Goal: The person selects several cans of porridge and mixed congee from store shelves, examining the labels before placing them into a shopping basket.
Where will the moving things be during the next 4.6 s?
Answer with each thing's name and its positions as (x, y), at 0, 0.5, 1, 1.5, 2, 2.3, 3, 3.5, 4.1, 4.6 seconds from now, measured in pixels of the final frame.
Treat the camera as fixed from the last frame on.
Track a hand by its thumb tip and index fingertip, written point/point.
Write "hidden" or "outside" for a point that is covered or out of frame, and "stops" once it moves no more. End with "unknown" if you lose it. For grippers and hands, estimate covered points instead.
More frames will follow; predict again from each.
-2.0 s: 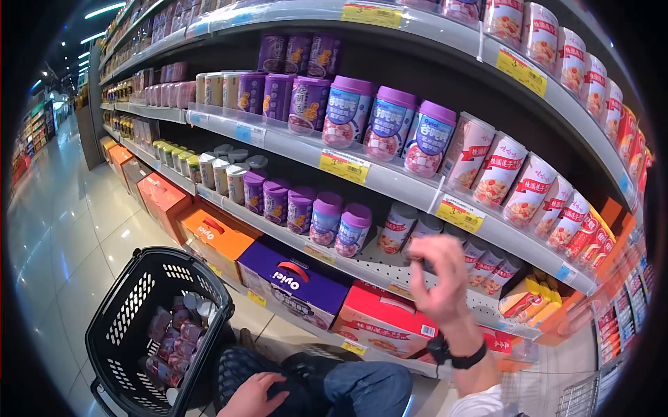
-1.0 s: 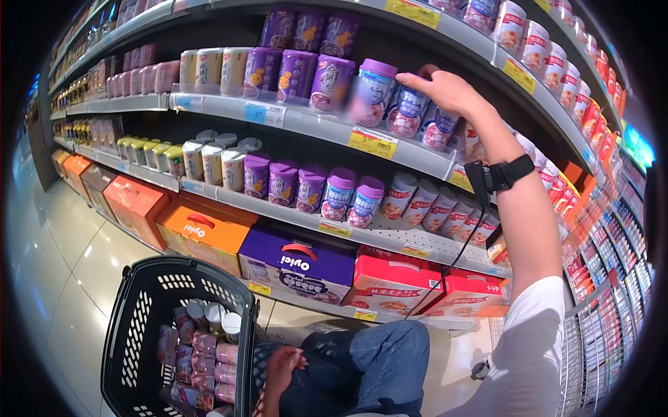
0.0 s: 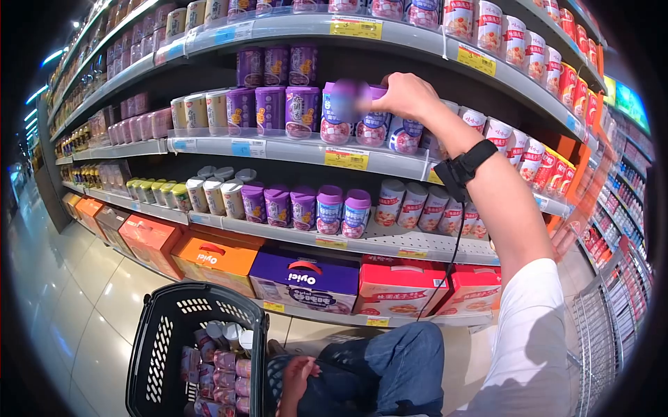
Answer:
purple-lidded blue porridge can: (373, 118) (389, 93) (391, 384) (378, 383) (334, 404) (314, 407) (162, 366) (190, 328) (198, 337) (200, 338)
purple-lidded blue porridge can: (406, 129) (414, 128) (400, 258) (378, 346) (363, 392) (346, 391) (342, 340) (341, 345) (340, 347) (338, 355)
left hand: (310, 362)/(313, 359) (312, 364)/(315, 362) (355, 415)/(356, 356) (392, 414)/(380, 370) outside/(348, 390) outside/(313, 393) (175, 372)/(154, 359) (202, 328)/(186, 328) (198, 328)/(183, 333) (336, 374)/(314, 364)
right hand: (359, 108)/(393, 99) (371, 116)/(405, 61) (404, 399)/(390, 356) (397, 399)/(369, 363) (338, 364)/(328, 353) (325, 384)/(310, 368) (336, 319)/(320, 321) (334, 329)/(319, 327) (332, 334)/(318, 330) (345, 334)/(321, 335)

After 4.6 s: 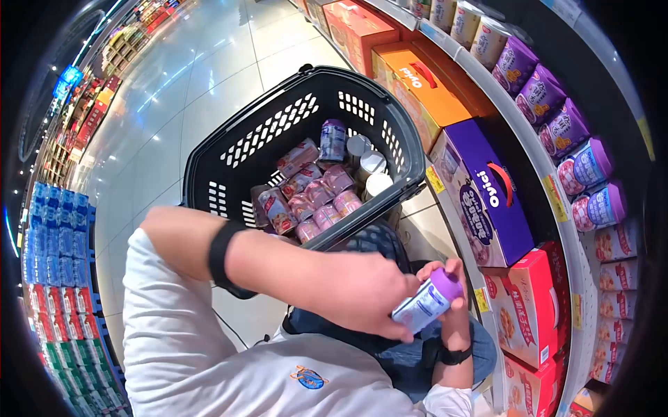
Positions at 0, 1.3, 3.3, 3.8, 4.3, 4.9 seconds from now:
purple-lidded blue porridge can: (427, 301) (264, 172) hidden hidden (260, 184) (260, 184)
left hand: (399, 333)/(400, 293) (270, 186)/(261, 168) unknown
right hand: (460, 302)/(443, 267) (443, 287)/(442, 273) unknown

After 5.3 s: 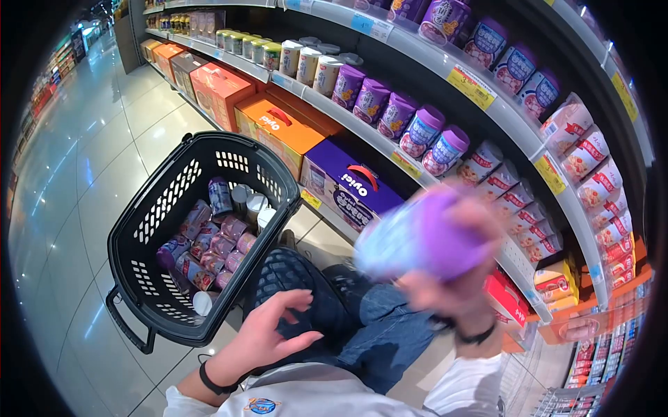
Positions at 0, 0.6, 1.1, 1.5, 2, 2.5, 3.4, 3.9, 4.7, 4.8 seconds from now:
purple-lidded blue porridge can: (417, 239) (356, 308) (373, 316) (379, 320) (385, 319) (383, 320) (153, 241) (191, 189) (207, 212) (205, 215)
left hand: (318, 339)/(306, 294) (362, 332)/(355, 291) (378, 337)/(369, 303) (385, 344)/(373, 309) (386, 344)/(376, 308) (385, 343)/(375, 306) (150, 254)/(154, 211) (192, 180)/(185, 161) (215, 209)/(213, 210) (214, 211)/(210, 213)
right hand: (403, 275)/(462, 201) (367, 320)/(372, 290) (384, 323)/(382, 293) (389, 323)/(389, 303) (392, 325)/(394, 300) (381, 331)/(385, 299) (367, 250)/(351, 257) (360, 251)/(347, 258) stops

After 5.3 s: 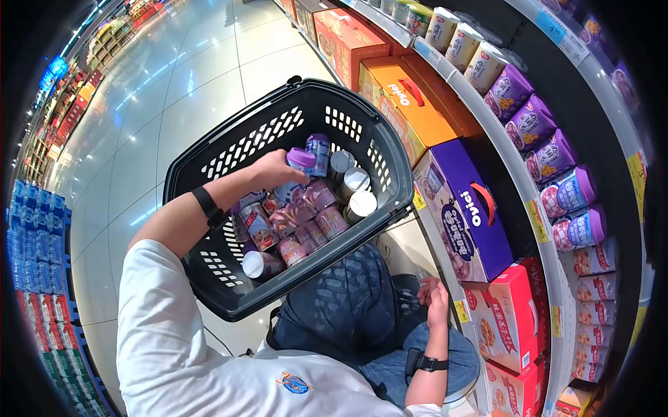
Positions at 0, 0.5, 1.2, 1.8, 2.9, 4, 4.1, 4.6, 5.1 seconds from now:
purple-lidded blue porridge can: (294, 173) (291, 159) (281, 181) (283, 191) stops
yellow and red congee can: (575, 405) (575, 405) (575, 405) (575, 405) (575, 405) (578, 396) (578, 396) outside (441, 321)
yellow and red congee can: outside outside outside outside outside (567, 413) (568, 413) (519, 392) (432, 342)
left hand: (305, 180)/(290, 167) (304, 163)/(283, 164) (295, 195)/(280, 176) (309, 318)/(308, 254) (451, 375)/(455, 383) (432, 365)/(437, 370) (431, 364)/(436, 368) (450, 390)/(473, 367) (421, 297)/(448, 298)
right hand: (434, 280)/(422, 281) (428, 281)/(419, 282) (424, 283)/(417, 283) (491, 321)/(483, 311) unknown

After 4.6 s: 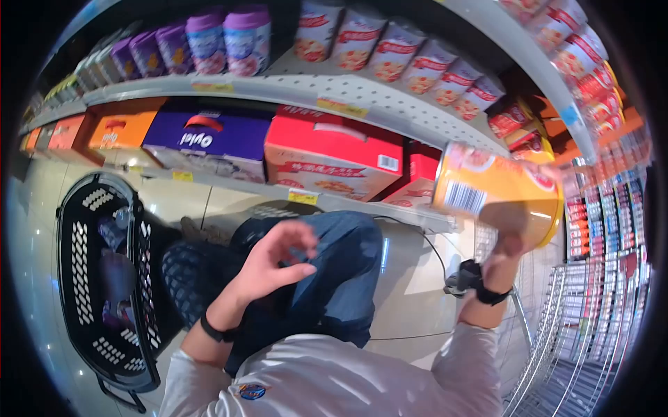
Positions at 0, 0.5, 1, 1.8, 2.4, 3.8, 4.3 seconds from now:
yellow and red congee can: (499, 194) (240, 234) (248, 249) (251, 252) (251, 252) (224, 240) (225, 246)
yellow and red congee can: (404, 192) (256, 253) (272, 249) (273, 241) (274, 242) (264, 228) (259, 234)
left hand: (310, 272)/(307, 232) (187, 243)/(235, 212) (234, 257)/(262, 240) (238, 264)/(264, 244) (238, 265)/(264, 244) (207, 240)/(229, 219) (211, 252)/(234, 220)
right hand: (506, 244)/(526, 165) (251, 233)/(239, 196) (252, 240)/(241, 211) (256, 251)/(242, 215) (255, 251)/(242, 215) (271, 198)/(258, 187) (255, 209)/(251, 192)

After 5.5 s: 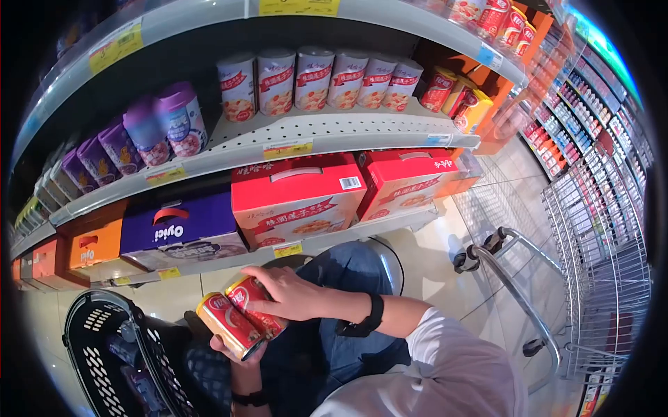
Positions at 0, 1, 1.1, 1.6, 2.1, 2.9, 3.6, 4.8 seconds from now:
yellow and red congee can: (230, 325) (237, 325) (240, 324) (235, 322) (238, 324) (222, 324) (224, 321) (210, 318)
yellow and red congee can: (257, 306) (267, 311) (271, 311) (261, 312) (263, 314) (245, 313) (248, 308) (229, 300)
yellow and red congee can: (473, 111) (473, 111) (473, 111) (479, 109) (496, 135) (242, 301) (256, 292) (221, 274)
left hand: (215, 338)/(232, 294) (218, 335)/(255, 286) (224, 334)/(255, 284) (223, 330)/(246, 288) (228, 331)/(245, 293) (210, 331)/(226, 300) (210, 326)/(227, 297) (193, 330)/(207, 293)
right hand: (252, 307)/(247, 268) (480, 117)/(498, 113) (480, 111)/(501, 110) (463, 112)/(471, 111) (469, 139)/(480, 122) (258, 267)/(223, 285) (271, 252)/(221, 276) (251, 274)/(209, 242)

